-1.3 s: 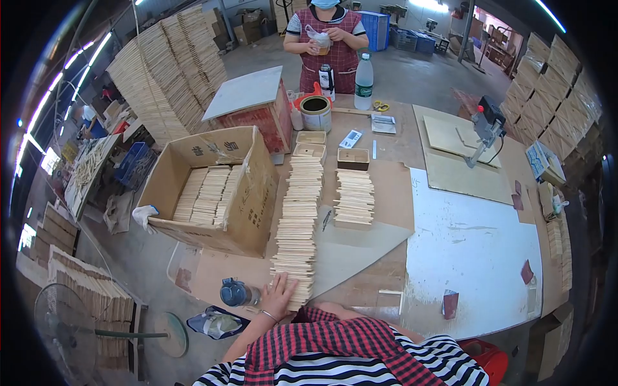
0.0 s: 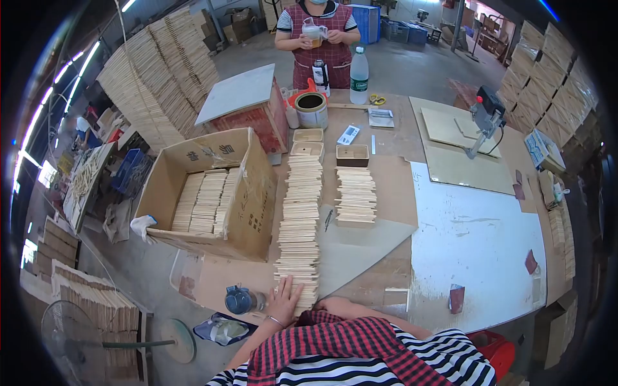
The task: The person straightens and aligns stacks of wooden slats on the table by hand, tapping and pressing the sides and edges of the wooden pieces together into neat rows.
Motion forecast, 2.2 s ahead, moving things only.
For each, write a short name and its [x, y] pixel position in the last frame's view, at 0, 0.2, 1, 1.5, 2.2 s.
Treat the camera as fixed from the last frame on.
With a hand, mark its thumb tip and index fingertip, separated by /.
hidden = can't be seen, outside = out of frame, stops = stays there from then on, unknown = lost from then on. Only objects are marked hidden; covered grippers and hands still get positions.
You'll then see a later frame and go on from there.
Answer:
right hand: [318, 315]/[319, 312] [328, 299]/[329, 297] [552, 361]/[519, 337] [571, 285]/[514, 226] [310, 349]/[292, 333]

